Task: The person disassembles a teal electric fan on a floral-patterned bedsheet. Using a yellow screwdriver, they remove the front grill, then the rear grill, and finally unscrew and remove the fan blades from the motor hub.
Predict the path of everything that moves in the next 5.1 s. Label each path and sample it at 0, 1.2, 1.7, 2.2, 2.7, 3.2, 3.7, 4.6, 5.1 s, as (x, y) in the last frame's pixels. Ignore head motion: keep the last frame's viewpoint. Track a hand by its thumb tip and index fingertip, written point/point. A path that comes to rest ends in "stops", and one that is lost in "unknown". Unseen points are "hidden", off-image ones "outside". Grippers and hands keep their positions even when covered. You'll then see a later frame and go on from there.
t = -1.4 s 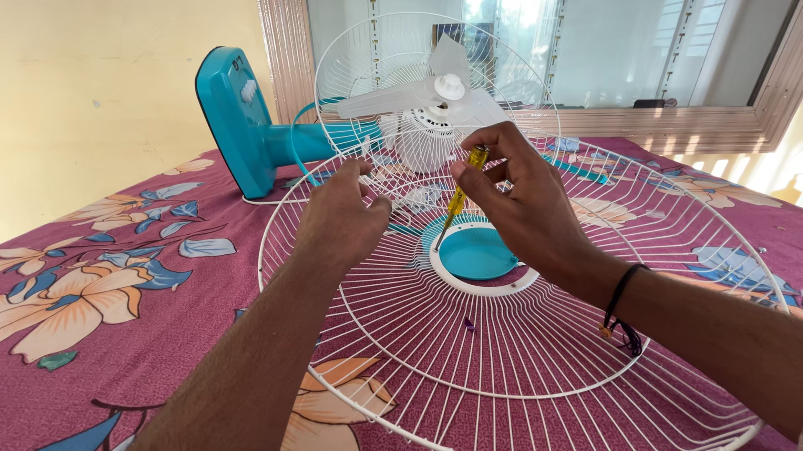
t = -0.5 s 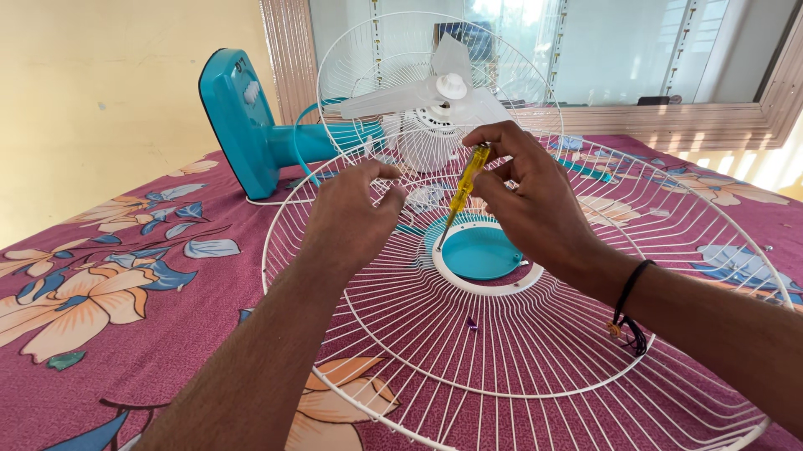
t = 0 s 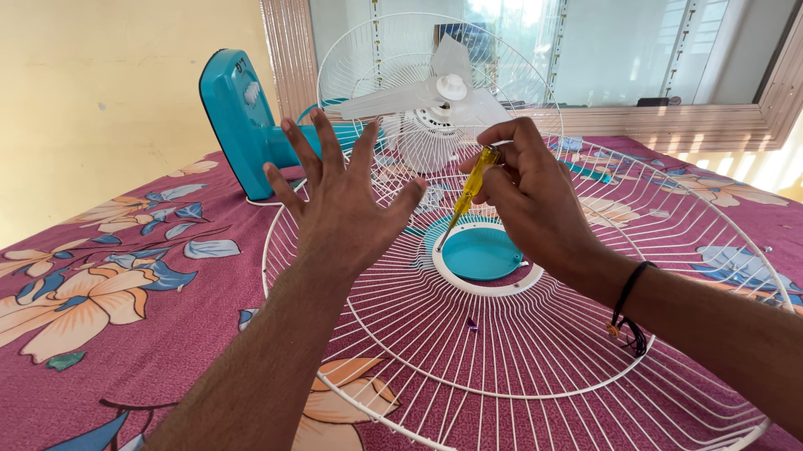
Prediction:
yellow screwdriver: (467, 194) (472, 194) (461, 197) (469, 194) (466, 191) (477, 193) (491, 164) (525, 208) (501, 210)
left hand: (419, 192)/(367, 132) (325, 119)/(378, 160) (387, 145)/(378, 170) (404, 173)/(391, 193) (406, 204)/(391, 206) (404, 206)/(390, 203) (403, 205)/(391, 205) (407, 207)/(396, 211) (411, 208)/(397, 212)
right hand: (491, 166)/(485, 143) (493, 174)/(480, 160) (462, 185)/(476, 144) (481, 175)/(474, 153) (456, 183)/(468, 160) (492, 184)/(477, 150) (500, 149)/(510, 146) (554, 227)/(562, 221) (508, 214)/(518, 210)

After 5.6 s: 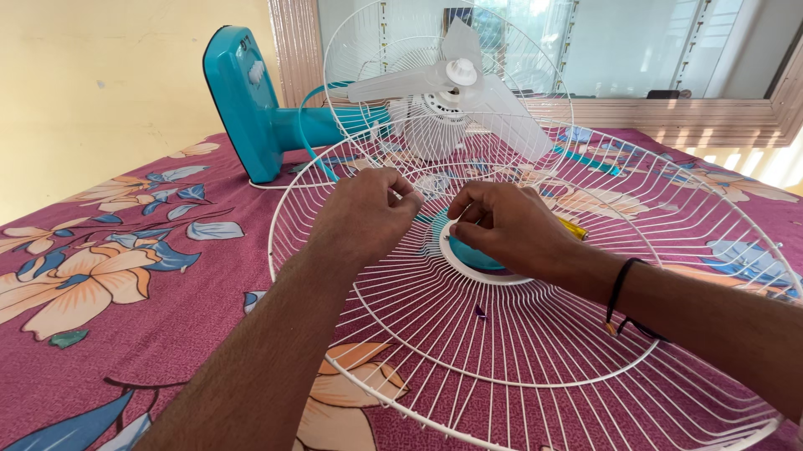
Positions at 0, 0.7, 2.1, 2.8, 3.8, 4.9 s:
left hand: (419, 201)/(406, 206) (418, 205)/(406, 207) (417, 207)/(406, 207) (419, 208)/(407, 210) (452, 233)/(414, 211) (506, 288)/(447, 230)
right hand: (454, 232)/(454, 219) (452, 242)/(442, 239) (452, 240)/(444, 235) (454, 223)/(451, 226) (608, 161)/(611, 165) (743, 282)/(739, 267)

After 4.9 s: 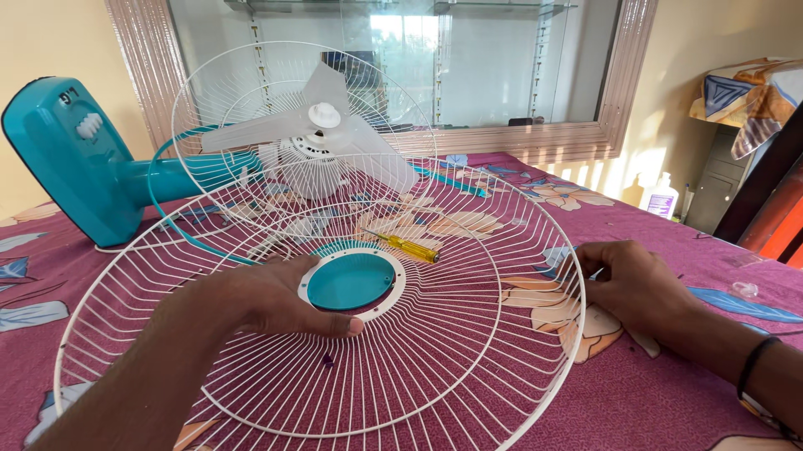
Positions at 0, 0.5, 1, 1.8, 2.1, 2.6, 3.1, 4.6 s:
yellow screwdriver: (401, 244) (401, 244) (401, 244) (413, 249) (418, 254) (418, 255) (419, 262) (531, 274)
white wire front grill: (351, 288) (352, 286) (360, 289) (359, 285) (361, 286) (361, 286) (362, 283) (344, 220)
left hand: (358, 328)/(316, 271) (361, 326)/(313, 268) (356, 330)/(321, 279) (338, 317)/(304, 268) (294, 272)/(262, 239) (148, 230)/(77, 214) (129, 258)/(160, 266) (125, 241)/(159, 242)
right hand: (568, 286)/(566, 273) (583, 224)/(579, 223) (403, 267)/(409, 258) (436, 266)/(428, 244) (438, 269)/(429, 247) (442, 272)/(436, 247) (431, 285)/(439, 268) (540, 286)/(558, 280)

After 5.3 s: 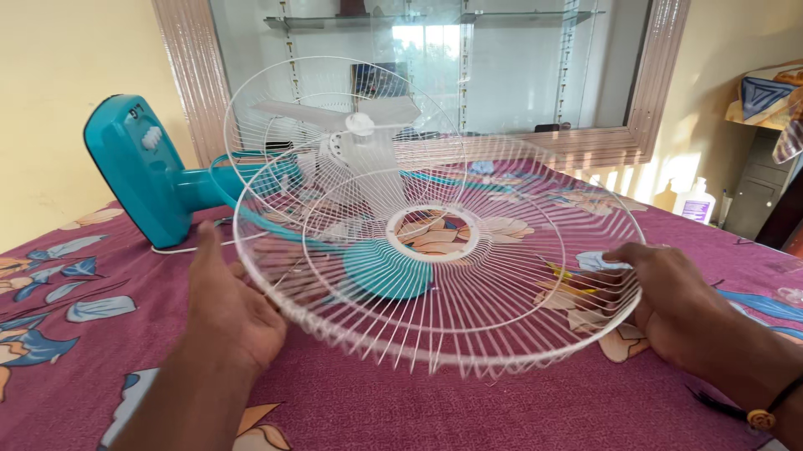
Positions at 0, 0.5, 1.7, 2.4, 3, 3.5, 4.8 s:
white wire front grill: (433, 238) (461, 216) (379, 216) (265, 242) (156, 273) (62, 302) outside
round teal center cap: (386, 269) (386, 269) (273, 286) outside outside outside outside
left hand: (208, 229)/(273, 239) (316, 268)/(325, 262) (234, 284)/(235, 271) outside outside outside outside
right hand: (607, 239)/(593, 266) (648, 248)/(626, 255) (554, 238)/(540, 252) (456, 242)/(445, 258) (369, 258)/(367, 269) (300, 267)/(293, 282) (210, 280)/(238, 299)

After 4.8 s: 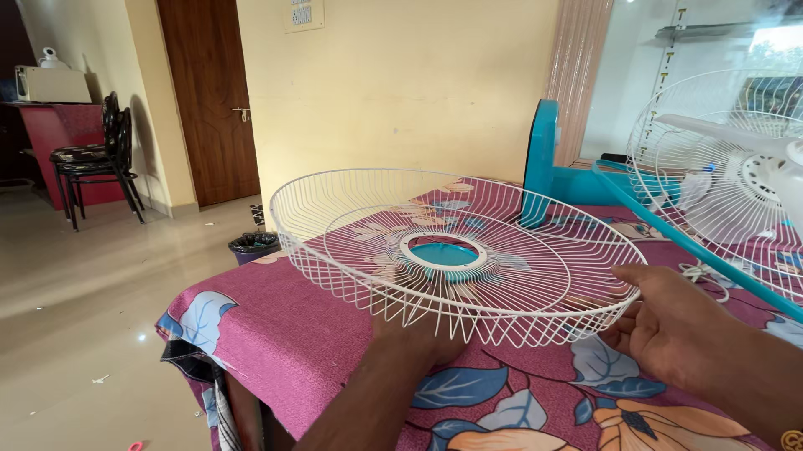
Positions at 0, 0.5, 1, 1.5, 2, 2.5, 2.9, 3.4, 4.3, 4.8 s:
white wire front grill: (445, 257) (420, 245) stops
teal plastic rim band: (652, 218) (652, 218) (652, 218) (652, 218) (652, 218) (652, 218) (665, 201) (687, 206) (698, 207) (672, 172)
teal table fan body with blades and rear grill: (690, 188) (690, 188) (690, 188) (690, 188) (690, 188) (690, 188) (690, 188) (690, 188) (727, 185) (745, 187)
left hand: (459, 301)/(436, 266) (236, 256)/(225, 258) (360, 200)/(356, 199) (440, 214)/(428, 210) (593, 209)/(580, 210) (665, 217)/(589, 194) (695, 248)/(645, 237) (695, 246)/(655, 230) (702, 245)/(659, 229) (632, 213)/(608, 206)
right hand: (619, 271)/(630, 298) (567, 244)/(560, 261) (551, 239)/(548, 266) (588, 238)/(579, 266) (773, 253)/(739, 268) outside outside outside outside outside

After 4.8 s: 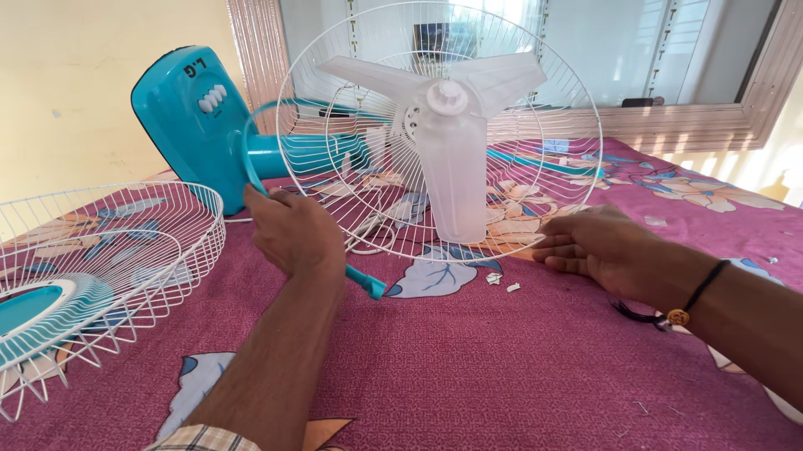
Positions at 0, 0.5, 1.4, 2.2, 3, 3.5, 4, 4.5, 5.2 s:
teal plastic rim band: (247, 144) (523, 25) (272, 56) (499, 17) (459, 31) (454, 38) (458, 42) (457, 49) (439, 45)
left hand: (278, 194)/(263, 188) (209, 194)/(224, 176) (261, 203)/(290, 197) (340, 226)/(332, 225) (362, 245)/(295, 230) (384, 265)/(325, 195) (491, 297)/(474, 289) (488, 307)/(472, 297) (467, 293)/(463, 301)
right hand: (546, 222)/(545, 234) (671, 191)/(681, 180) (777, 147)/(741, 165) (610, 193)/(615, 201) (615, 225)/(594, 238) (616, 228)/(595, 242) (610, 226)/(590, 240) (615, 219)/(587, 238) (625, 226)/(606, 246)

